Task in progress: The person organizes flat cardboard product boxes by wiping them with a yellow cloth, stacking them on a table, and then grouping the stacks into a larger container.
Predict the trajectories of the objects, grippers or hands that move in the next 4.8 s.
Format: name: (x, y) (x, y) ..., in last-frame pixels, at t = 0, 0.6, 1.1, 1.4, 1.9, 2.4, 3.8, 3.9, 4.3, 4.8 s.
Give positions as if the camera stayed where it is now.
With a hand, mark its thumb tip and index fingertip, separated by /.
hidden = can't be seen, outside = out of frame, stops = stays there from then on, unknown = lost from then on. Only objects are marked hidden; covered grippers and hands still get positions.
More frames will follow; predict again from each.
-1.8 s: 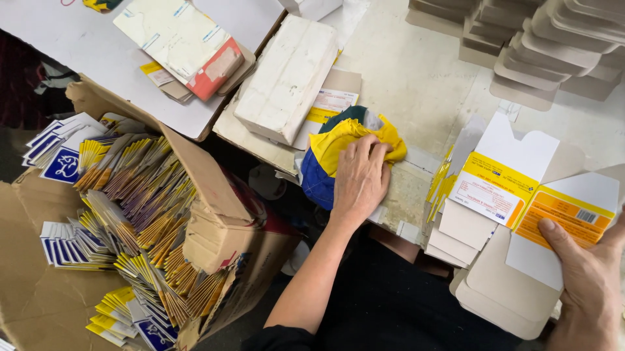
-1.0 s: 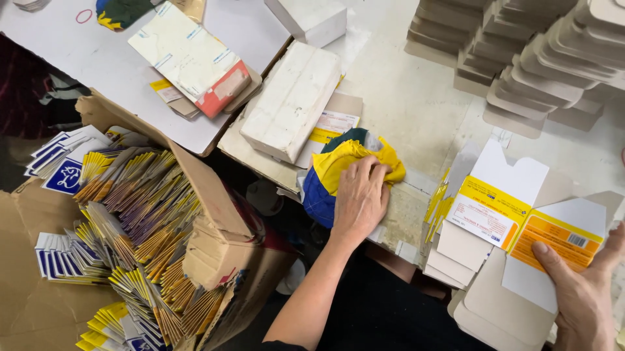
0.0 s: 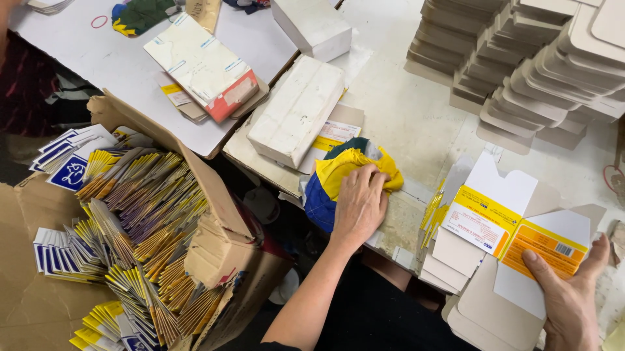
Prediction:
right hand: (533, 254)/(604, 246) (532, 254)/(606, 246) (530, 258)/(591, 236) (533, 256)/(577, 236) (531, 258)/(598, 241) (528, 255)/(602, 245) (533, 263)/(538, 257) (534, 264)/(536, 258) (530, 267)/(531, 264) (527, 267)/(527, 262)

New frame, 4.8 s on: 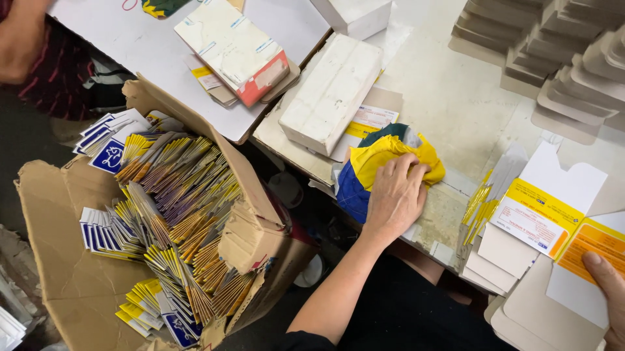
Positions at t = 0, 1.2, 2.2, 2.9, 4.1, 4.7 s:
yellow, blue and green cloth: (377, 168) (411, 157) (502, 86) stops
stack of flat yellow-orange cartons: (564, 239) (557, 232) outside (607, 159) outside (505, 145)
left hand: (422, 187)/(425, 167) (445, 148)/(450, 132) (556, 212)/(538, 109) (445, 182)/(411, 112) (536, 216)/(533, 149) (472, 114)/(456, 110)
right hand: (583, 257)/(581, 250) (582, 248)/outside outside outside (610, 260)/outside (533, 173)/(553, 150)

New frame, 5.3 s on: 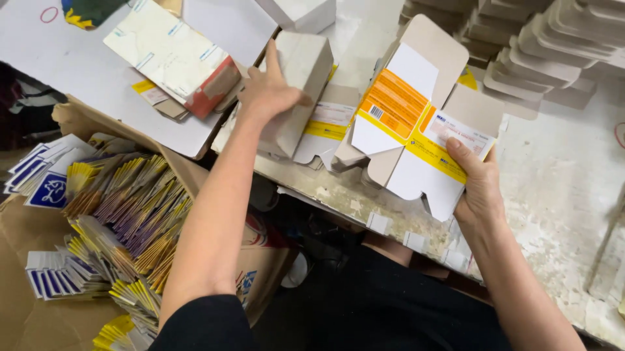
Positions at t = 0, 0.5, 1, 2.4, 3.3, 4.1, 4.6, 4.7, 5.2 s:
stack of flat yellow-orange cartons: (422, 122) (347, 105) (305, 111) (316, 112) stops
worn white wrapped block: (293, 90) (238, 57) (275, 68) (287, 58) (286, 69) (285, 74) (283, 73) stops
left hand: (304, 98)/(265, 36) (245, 38)/outside (303, 89)/(282, 29) (313, 83)/(292, 17) (307, 92)/(286, 28) stops
right hand: (450, 140)/(466, 118) (370, 119)/(409, 92) (310, 95)/(359, 83) (580, 241)/outside (442, 186)/(473, 154) (445, 181)/(473, 151) (445, 182)/(473, 152) (449, 182)/(477, 153) (454, 195)/(482, 158)

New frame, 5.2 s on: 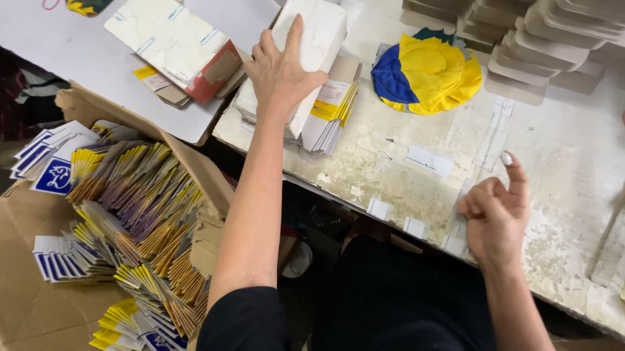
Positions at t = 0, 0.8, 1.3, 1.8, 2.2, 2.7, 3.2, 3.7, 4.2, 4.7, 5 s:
stack of flat yellow-orange cartons: (330, 107) (330, 107) (330, 107) (310, 78) (304, 72) (302, 66) (307, 52) (298, 35) (288, 26) (172, 3) (50, 63)
worn white wrapped block: (295, 63) (301, 70) (291, 75) (291, 55) (450, 53) (376, 125) stops
white box with red end: (174, 46) (174, 46) (174, 46) (174, 46) (174, 46) (174, 46) (174, 46) (174, 46) (174, 46) (174, 46) (171, 27)
left hand: (322, 82)/(298, 15) (323, 82)/(301, 16) (319, 93)/(292, 27) (314, 77)/outside (446, 64)/(441, 20) (498, 193)/(525, 104) (321, 80)/(285, 58) (310, 72)/(290, 70) (287, 106)/(279, 61) (200, 71)/(203, 67) (58, 118)/(76, 112)
right hand: (474, 191)/(506, 153) outside/(592, 114) (483, 84)/(483, 101) (331, 119)/(380, 92) (347, 144)/(379, 120) (346, 132)/(396, 118) (344, 102)/(397, 93) (340, 90)/(390, 62) (344, 118)/(395, 48) (280, 56)/(310, 14) (146, 30)/outside

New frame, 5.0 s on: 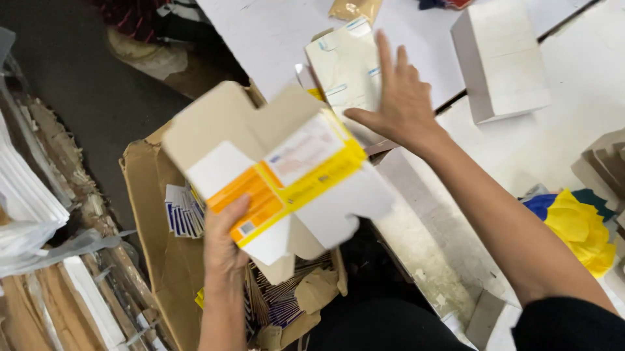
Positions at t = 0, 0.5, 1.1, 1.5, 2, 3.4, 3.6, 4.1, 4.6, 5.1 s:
stack of flat yellow-orange cartons: (278, 180) (229, 188) (287, 156) (455, 138) (416, 178) (355, 87) (363, 84) (388, 65) (407, 49) (399, 58)
white box with red end: (350, 78) (361, 84) (463, 239) (457, 236) stops
small pile of flat yellow-orange cartons: (311, 86) (311, 86) (311, 86) (311, 86) (311, 86) (311, 86) (357, 116) hidden hidden hidden
left hand: (250, 202)/(253, 178) (197, 210)/(196, 190) (261, 164)/(251, 134) (432, 159)/(436, 144) (348, 116)/(325, 82) (330, 75)/(329, 79) (340, 79)/(323, 71) (357, 95)/(319, 38) (329, 81)/(256, 44) (402, 74)/(394, 8)
right hand: (342, 110)/(386, 25) (334, 103)/(362, 24) (449, 268)/(476, 194) (478, 155)/(477, 85) (437, 186)/(438, 119) (381, 87)/(420, 49) (389, 87)/(423, 55) (404, 109)/(403, 84) (423, 71)/outside (402, 75)/outside

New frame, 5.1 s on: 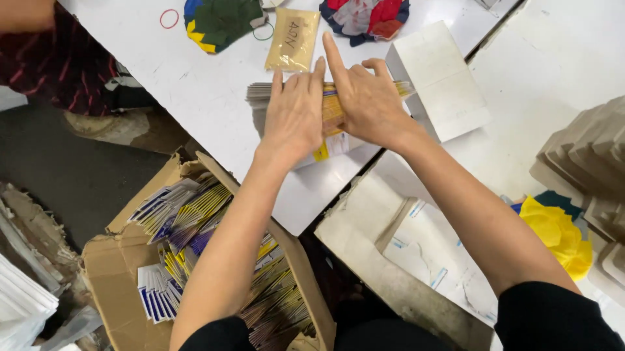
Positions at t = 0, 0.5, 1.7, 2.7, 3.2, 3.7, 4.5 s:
stack of flat yellow-orange cartons: (327, 112) (324, 140) (295, 143) (290, 136) (287, 173) (291, 173) (290, 179)
smooth white block: (439, 83) (439, 83) (439, 83) (396, 90) (286, 125) stops
left hand: (335, 125)/(309, 68) (336, 142)/(320, 102) (279, 149)/(275, 143) (288, 146)/(288, 124) (276, 152)/(242, 124) (270, 153)/(241, 124) (269, 152)/(239, 123)
right hand: (335, 125)/(332, 40) (334, 130)/(323, 59) (326, 133)/(364, 91) (399, 102)/(449, 36) (280, 158)/(282, 75) (274, 163)/(267, 85) (276, 181)/(281, 105)

